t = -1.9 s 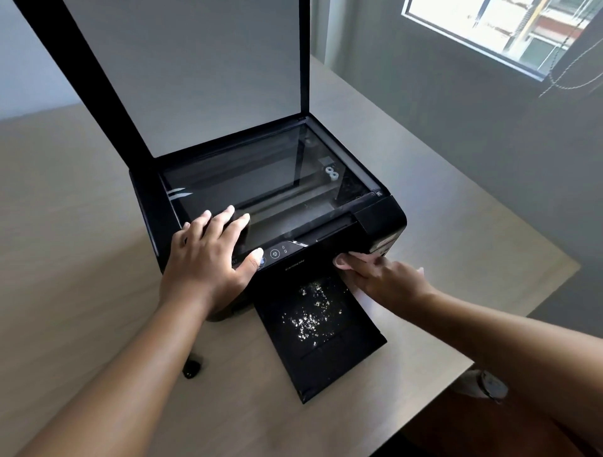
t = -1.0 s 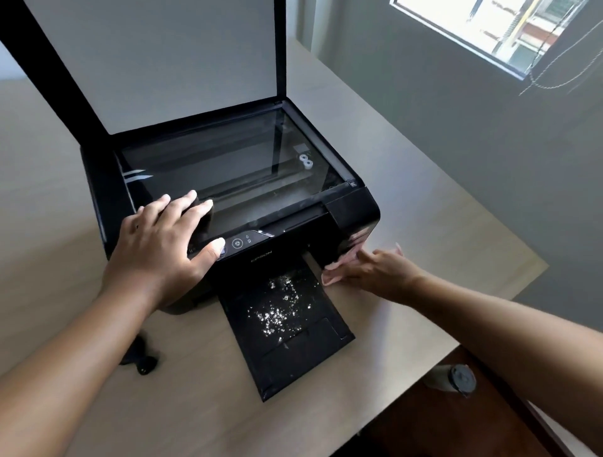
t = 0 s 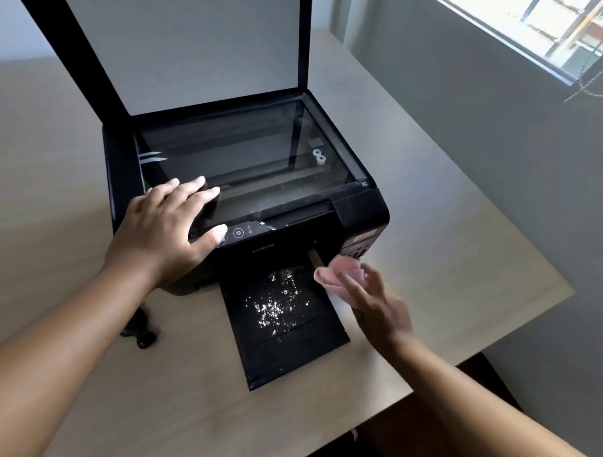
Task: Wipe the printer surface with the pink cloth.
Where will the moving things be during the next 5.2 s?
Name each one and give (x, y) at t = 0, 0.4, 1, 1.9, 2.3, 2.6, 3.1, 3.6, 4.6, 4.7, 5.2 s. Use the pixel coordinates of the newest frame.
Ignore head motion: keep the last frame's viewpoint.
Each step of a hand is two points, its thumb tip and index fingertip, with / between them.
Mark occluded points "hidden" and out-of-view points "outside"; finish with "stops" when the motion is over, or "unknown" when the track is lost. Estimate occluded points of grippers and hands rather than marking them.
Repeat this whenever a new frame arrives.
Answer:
pink cloth: (339, 277) (328, 264) (336, 249) (373, 227) (364, 216) (348, 208) (279, 222) (322, 254) (362, 284) (361, 292) (379, 294)
left hand: (221, 228)/(214, 190) (220, 230)/(213, 190) (220, 229)/(214, 190) (220, 229)/(214, 190) (220, 230)/(213, 190) (221, 230)/(214, 191) (223, 230)/(213, 190) (223, 230)/(214, 189) (241, 252)/(214, 207) (275, 279)/(249, 233) (355, 315)/(348, 300)
right hand: (350, 297)/(338, 268) (347, 265)/(319, 258) (351, 255)/(333, 255) (384, 244)/(360, 227) (373, 238)/(350, 215) (348, 235)/(339, 203) (283, 248)/(263, 220) (337, 260)/(321, 255) (369, 311)/(344, 284) (372, 313)/(361, 271) (405, 288)/(401, 284)

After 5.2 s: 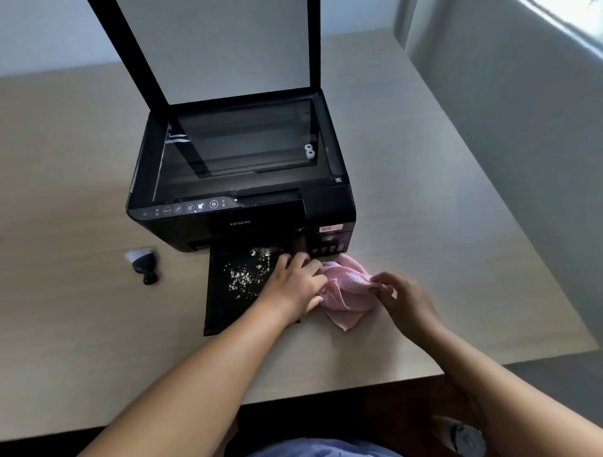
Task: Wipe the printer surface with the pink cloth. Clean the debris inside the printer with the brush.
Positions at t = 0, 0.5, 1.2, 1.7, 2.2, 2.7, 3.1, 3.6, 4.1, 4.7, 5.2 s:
pink cloth: (347, 290) (351, 290) (42, 349) (130, 360) (158, 317) stops
small black brush with white bristles: (143, 264) (143, 264) (143, 264) (131, 266) (165, 262) (272, 240) (268, 243) (286, 244) (284, 251) (278, 266) (272, 271)
left hand: (317, 303)/(315, 288) (312, 279)/(312, 274) outside (131, 367)/(115, 334) (156, 319)/(153, 286) (167, 200)/(160, 175) (183, 189)/(184, 170) stops
right hand: (374, 291)/(371, 286) (377, 274)/(371, 270) (64, 309)/(58, 320) (138, 285)/(140, 261) (174, 264)/(177, 265) (270, 245)/(277, 241) (267, 247)/(275, 240) (283, 244)/(292, 243) (283, 249)/(287, 254) (272, 273)/(279, 270) (267, 280)/(277, 275)

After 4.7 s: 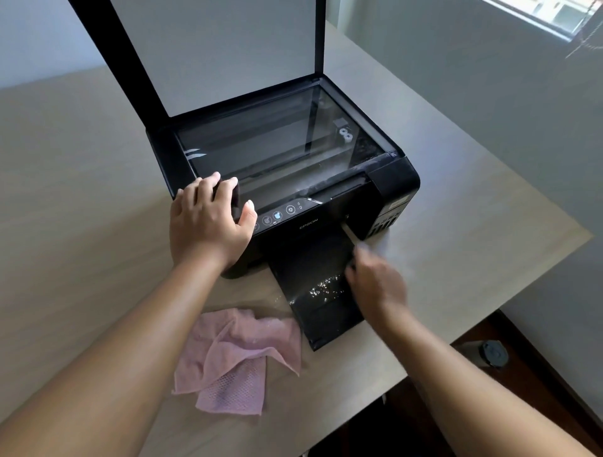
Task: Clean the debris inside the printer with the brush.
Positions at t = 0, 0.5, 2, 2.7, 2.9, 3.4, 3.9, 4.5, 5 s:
small black brush with white bristles: (358, 254) (354, 261) (320, 340) (401, 272) (324, 307) (295, 301) (279, 301) (330, 246) (317, 251)
right hand: (353, 263)/(359, 258) (351, 272)/(357, 264) (318, 344)/(313, 338) (395, 271)/(390, 268) (320, 326)/(321, 317) (299, 319)/(294, 307) (282, 299)/(278, 294) (338, 242)/(334, 238) (325, 243)/(321, 244)

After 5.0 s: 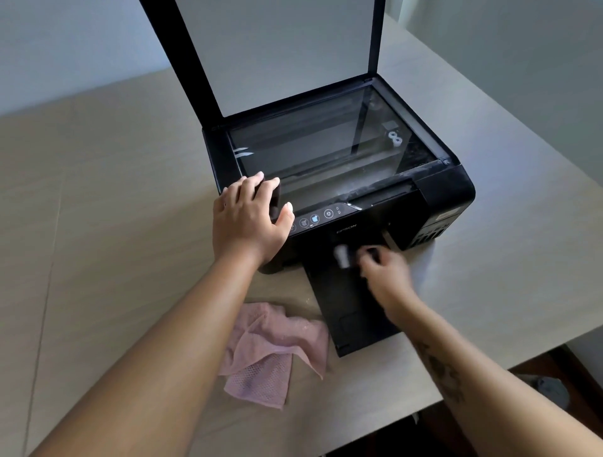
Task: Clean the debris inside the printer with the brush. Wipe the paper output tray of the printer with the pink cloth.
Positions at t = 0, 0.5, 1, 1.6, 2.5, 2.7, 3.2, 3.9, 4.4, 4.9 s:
pink cloth: (271, 350) (271, 350) (271, 350) (271, 350) (271, 350) (271, 350) (282, 364) (373, 293) (391, 283) (370, 293)
small black brush with white bristles: (353, 256) (383, 261) (389, 292) (394, 305) (257, 292) (234, 288) (239, 290) stops
left hand: (285, 205)/(273, 182) (285, 205)/(273, 181) (286, 204)/(273, 181) (285, 205)/(272, 181) (211, 336)/(200, 304) (205, 370)/(198, 333) (189, 304)/(186, 286) (283, 198)/(273, 172) stops
right hand: (362, 250)/(358, 251) (383, 266)/(383, 263) (381, 295)/(384, 299) (387, 308)/(392, 317) (262, 305)/(255, 290) (244, 305)/(240, 277) (255, 377)/(232, 357) (367, 287)/(364, 258) (385, 284)/(396, 256) (344, 305)/(355, 271)

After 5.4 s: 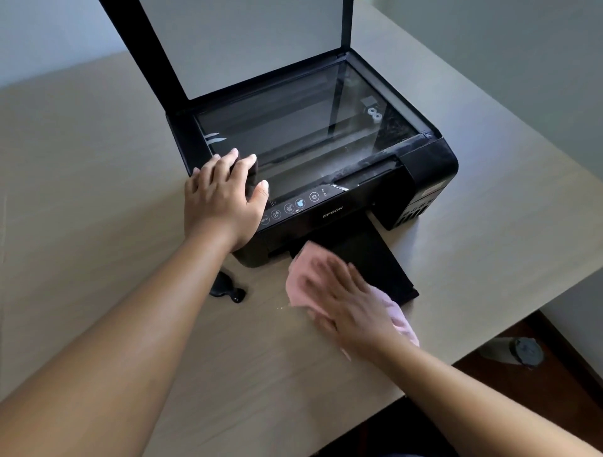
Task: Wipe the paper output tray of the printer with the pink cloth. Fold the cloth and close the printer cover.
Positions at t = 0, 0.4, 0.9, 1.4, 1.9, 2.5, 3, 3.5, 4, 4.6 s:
pink cloth: (339, 294) (345, 278) (353, 276) (352, 272) (332, 283) (351, 282) (357, 284) (355, 290) (147, 454) (170, 412)
left hand: (261, 182)/(251, 156) (262, 182)/(251, 156) (261, 181)/(251, 155) (260, 181)/(250, 156) (262, 180)/(251, 155) (260, 182)/(250, 158) (328, 309)/(320, 290) (278, 326)/(275, 315) outside outside
right hand: (316, 309)/(308, 277) (315, 268)/(322, 237) (325, 260)/(337, 230) (319, 266)/(333, 232) (303, 289)/(298, 252) (331, 299)/(321, 260) (411, 338)/(394, 273) (397, 256)/(388, 248) (145, 298)/(188, 296) (195, 349)/(181, 324)

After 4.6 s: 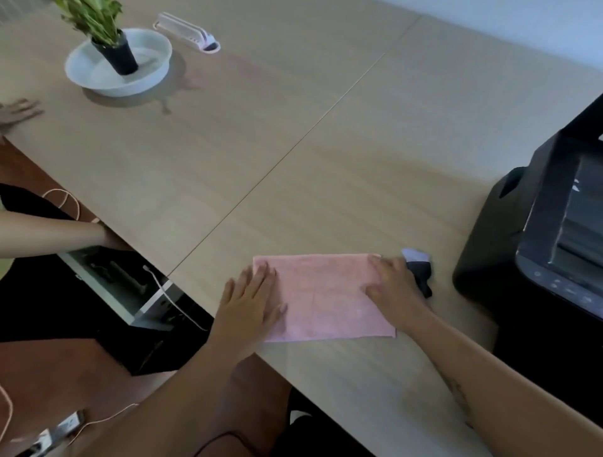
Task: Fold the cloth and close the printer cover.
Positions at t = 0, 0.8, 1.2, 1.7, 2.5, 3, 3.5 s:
pink cloth: (323, 297) (271, 275) (339, 283) (373, 288) outside stops
printer scanner cover: (592, 118) (592, 118) (592, 118) (592, 118) (592, 118) outside outside
left hand: (280, 305)/(269, 274) (256, 281)/(248, 248) (327, 302)/(327, 267) (351, 296)/(341, 262) outside outside outside
right hand: (366, 285)/(372, 260) (284, 307)/(277, 272) (346, 327)/(349, 293) (426, 353)/(432, 330) outside outside outside

